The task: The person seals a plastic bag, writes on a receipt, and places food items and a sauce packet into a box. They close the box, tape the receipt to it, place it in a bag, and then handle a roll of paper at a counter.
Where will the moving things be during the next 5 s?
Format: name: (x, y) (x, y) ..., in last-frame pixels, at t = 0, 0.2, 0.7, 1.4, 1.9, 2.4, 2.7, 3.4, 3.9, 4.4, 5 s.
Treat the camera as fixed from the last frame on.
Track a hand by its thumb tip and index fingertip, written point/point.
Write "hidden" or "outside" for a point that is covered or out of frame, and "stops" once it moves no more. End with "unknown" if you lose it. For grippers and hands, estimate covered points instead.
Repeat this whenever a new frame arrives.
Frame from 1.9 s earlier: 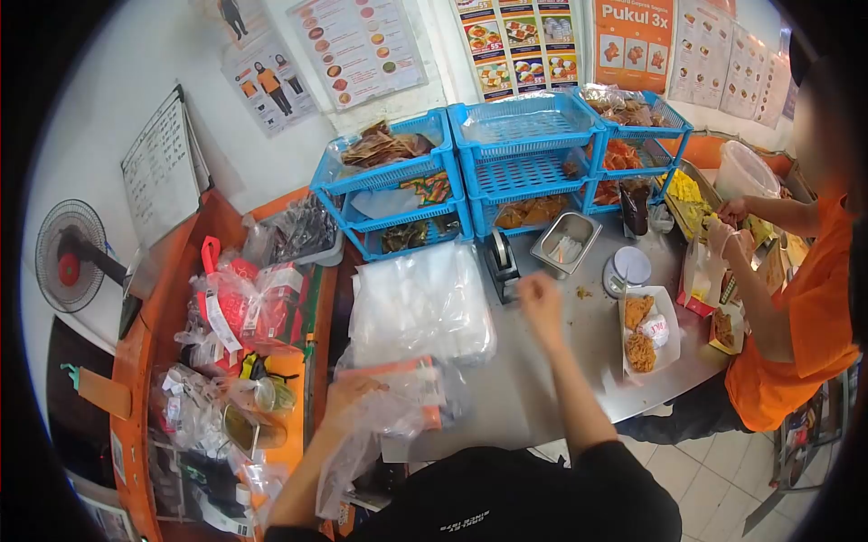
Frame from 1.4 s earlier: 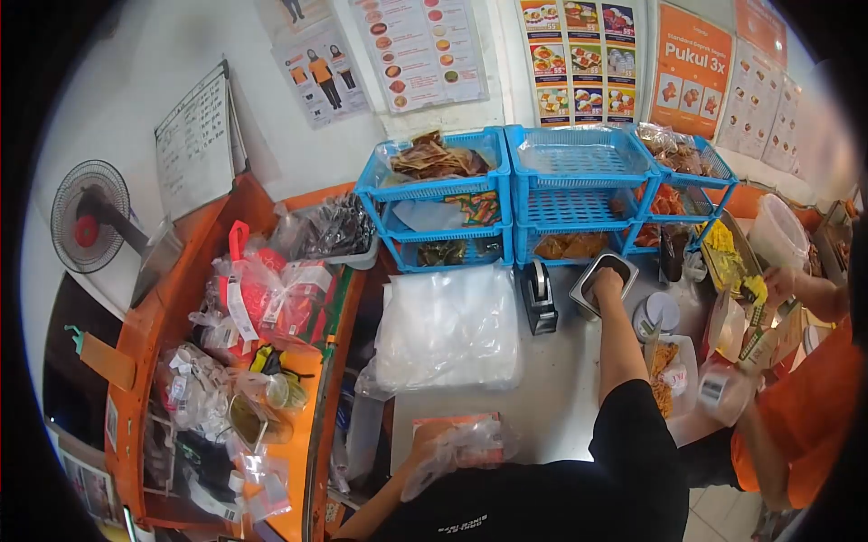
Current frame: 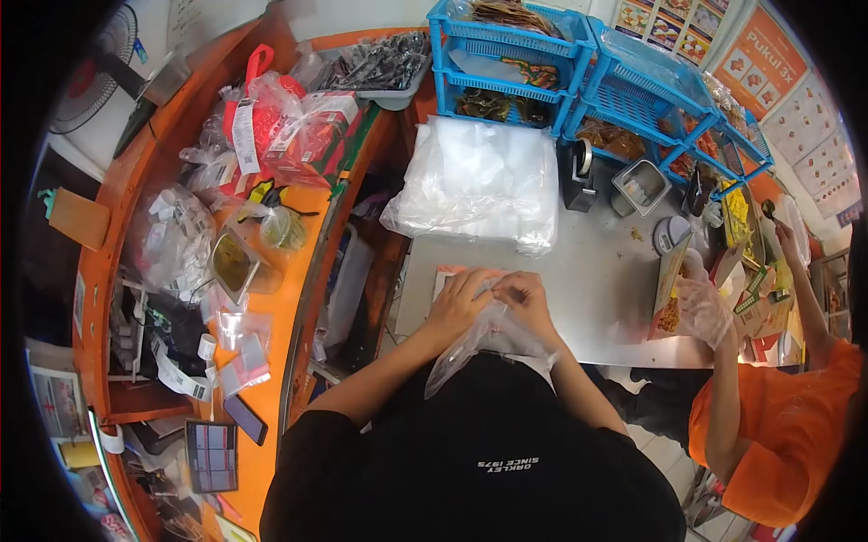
orange and navy food box in a clear plastic bag: (477, 293) (479, 293) (502, 294) (502, 299) (501, 300) (500, 301) (498, 302) (496, 299) (494, 299) (495, 294) (309, 94)
left hand: (479, 298)/(485, 286) (482, 302)/(491, 286) (494, 287)/(499, 288) (497, 289)/(499, 283) (495, 289)/(497, 282) (496, 298)/(497, 288) (500, 300)/(501, 287) (491, 287)/(495, 280) (503, 311)/(488, 304) (491, 311)/(489, 290) (289, 80)/(265, 81)
right hand: (500, 291)/(500, 284) (496, 300)/(495, 285) (502, 309)/(504, 295) (506, 301)/(505, 300) (509, 299)/(507, 299) (505, 295)/(508, 290) (507, 296)/(509, 288) (510, 303)/(511, 300) (706, 258)/(713, 254) (694, 242)/(698, 245) (731, 238)/(730, 241)

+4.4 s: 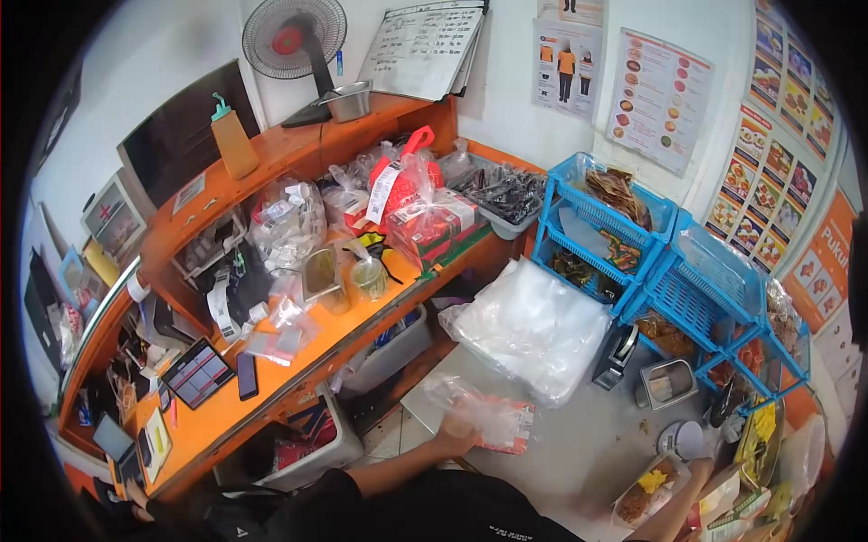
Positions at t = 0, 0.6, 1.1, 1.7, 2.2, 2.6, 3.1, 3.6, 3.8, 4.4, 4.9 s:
orange and navy food box in a clear plastic bag: (496, 421) (443, 191) (431, 205) stops
white paper receipt: hidden (712, 452) (553, 422) (548, 403) (533, 409) (531, 435) (525, 444) (535, 438) stops
white 'joy in every bite' box of fried chicken: (648, 495) (648, 495) (648, 495) (648, 495) (635, 479) (629, 471) stops
orange pen: hidden hidden hidden hidden hidden hidden hidden (566, 482) (554, 474) (530, 475) (545, 476)
left hand: (479, 425)/(488, 410) (431, 174)/(414, 164) (534, 437)/(549, 427) (544, 393)/(554, 372) (533, 402)/(549, 391) (525, 443)/(542, 416) (519, 450)/(535, 417) (521, 454)/(545, 416) stops
right hand: (701, 450)/(704, 454) (722, 447)/(720, 451) (575, 428)/(578, 411) (677, 494)/(677, 492) (649, 510)/(644, 510) (679, 374)/(679, 371) (693, 361)/(691, 363) (554, 462)/(558, 466) (543, 452)/(545, 456) stops

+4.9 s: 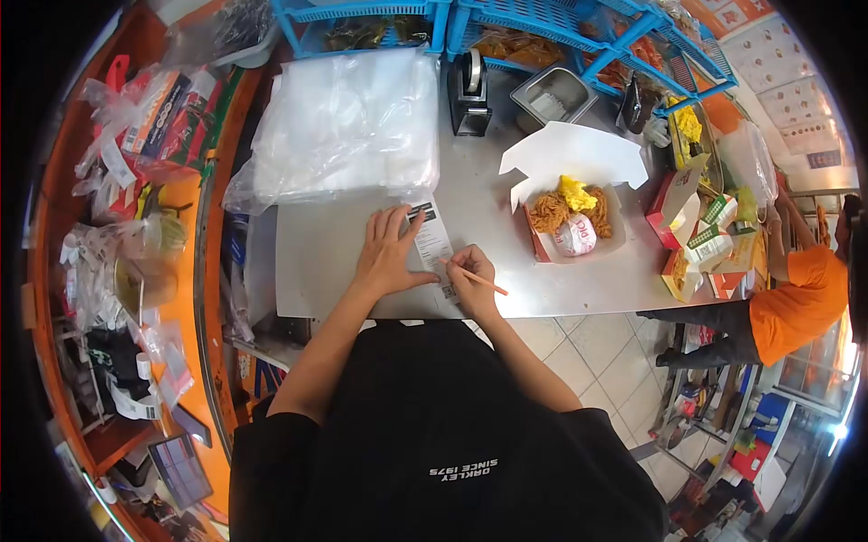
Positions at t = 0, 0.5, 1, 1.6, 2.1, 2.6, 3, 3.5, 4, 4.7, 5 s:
white 'joy in every bite' box of fried chicken: (572, 222) (572, 222) (572, 222) (572, 222) (572, 222) (572, 222) (572, 222) (572, 222) (572, 222) (559, 231) (539, 258)
orange pen: (477, 278) (481, 275) (474, 278) (485, 282) (480, 280) (539, 221) (542, 187) (544, 145) (545, 107) stops
orange-brown sauce packet: hidden hidden hidden hidden hidden hidden hidden hidden (544, 43) (580, 266) (559, 289)
left hand: (433, 273)/(424, 214) (433, 276)/(429, 222) (432, 274)/(428, 222) (432, 275)/(428, 222) (432, 275)/(428, 222) (433, 277)/(429, 222) (433, 274)/(428, 223) (511, 62)/(520, 56) (539, 39)/(534, 42) (523, 226)/(511, 217) (504, 201)/(485, 181)
right hand: (450, 259)/(456, 259) (449, 261)/(455, 264) (442, 264)/(450, 270) (450, 264)/(457, 271) (448, 265)/(455, 272) (510, 190)/(511, 197) (585, 70)/(587, 82) (678, 238)/(672, 241) (626, 247)/(634, 235) (591, 269)/(597, 253) (576, 288)/(585, 273)

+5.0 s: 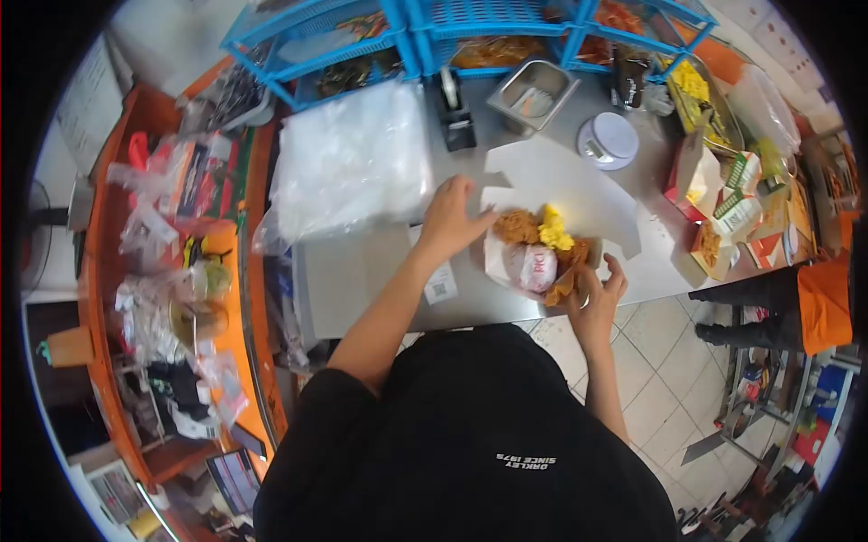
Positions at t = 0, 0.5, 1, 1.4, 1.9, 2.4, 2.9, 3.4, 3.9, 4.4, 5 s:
white 'joy in every bite' box of fried chicken: (541, 256) (541, 254) (538, 260) (520, 289) (518, 289) (515, 285) (517, 286) (517, 283) (517, 283) (516, 284) (516, 273)
orange-brown sauce packet: (566, 285) (560, 278) (552, 286) (531, 314) (534, 315) (531, 313) (532, 312) (539, 312) (536, 312) (535, 310) (527, 305)
left hand: (495, 206)/(475, 191) (503, 197)/(501, 194) (492, 201)/(492, 204) (475, 242)/(469, 246) (466, 267)/(463, 267) (462, 251)/(459, 255) (466, 246)/(462, 248) (469, 261)/(465, 263) (462, 239)/(461, 242) (468, 251)/(466, 253) (472, 259)/(464, 262)
right hand: (583, 282)/(590, 265) (578, 280)/(581, 280) (590, 275)/(591, 267) (575, 302)/(573, 294) (570, 306)/(568, 304) (571, 300)/(568, 299) (570, 299)/(569, 300) (568, 299)/(567, 301) (570, 299)/(567, 298) (572, 296)/(570, 297) (569, 287)/(565, 291)

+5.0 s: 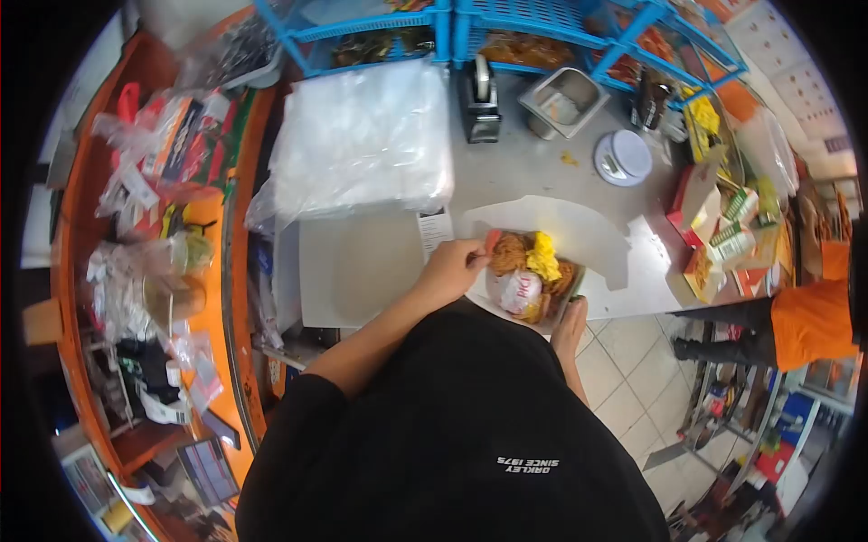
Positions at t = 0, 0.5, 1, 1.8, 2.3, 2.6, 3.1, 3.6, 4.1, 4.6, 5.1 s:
white 'joy in every bite' box of fried chicken: (526, 278) (526, 282) (528, 280) (526, 275) (529, 281) (528, 287) (530, 284) (527, 268) (524, 249) stops
left hand: (488, 260)/(479, 261) (480, 260)/(479, 253) (515, 182)/(521, 161) (527, 219)/(525, 213) (487, 278)/(463, 249) (493, 279)/(471, 268) (483, 309)/(503, 285) (514, 299)/(511, 288) (519, 281)/(513, 279) (518, 281)/(513, 277) (520, 284)/(529, 271)
right hand: (576, 296)/(570, 299) (632, 250)/(641, 246) (608, 240)/(602, 231) (602, 255)/(607, 254) (553, 301)/(592, 282) (559, 305)/(581, 298) (558, 335)/(567, 300) (554, 308)/(565, 281) (488, 113)/(497, 106) (491, 124)/(497, 130) (553, 292)/(584, 266)

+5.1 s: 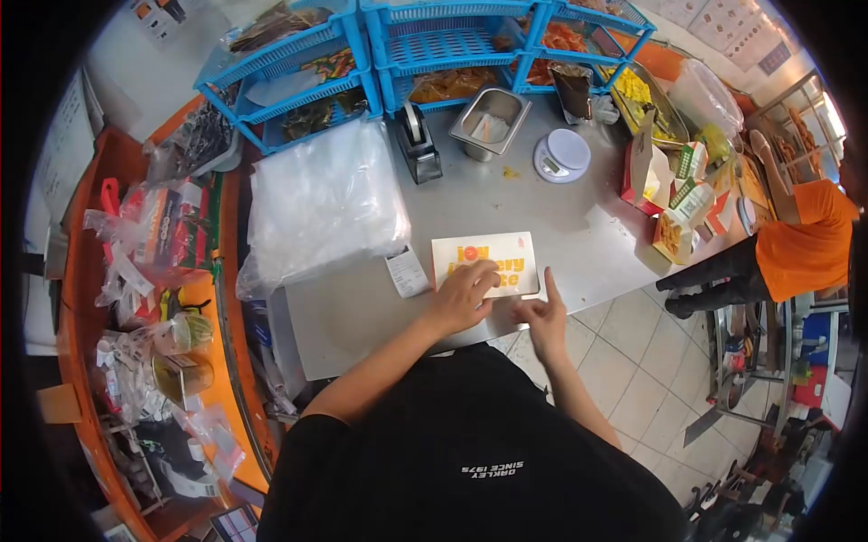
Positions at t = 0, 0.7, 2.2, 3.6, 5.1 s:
white paper receipt: (407, 272) (407, 272) (319, 300) (401, 288) (386, 284)
white 'joy in every bite' box of fried chicken: (484, 266) (486, 266) (392, 307) (408, 298) (395, 290)
left hand: (489, 297)/(493, 283) (454, 275)/(450, 260) (333, 285)/(265, 267) (348, 302)/(337, 295) (440, 310)/(452, 263)
right hand: (521, 296)/(545, 265) (506, 301)/(504, 287) (355, 234)/(346, 231) (447, 269)/(449, 272) (468, 227)/(461, 228)

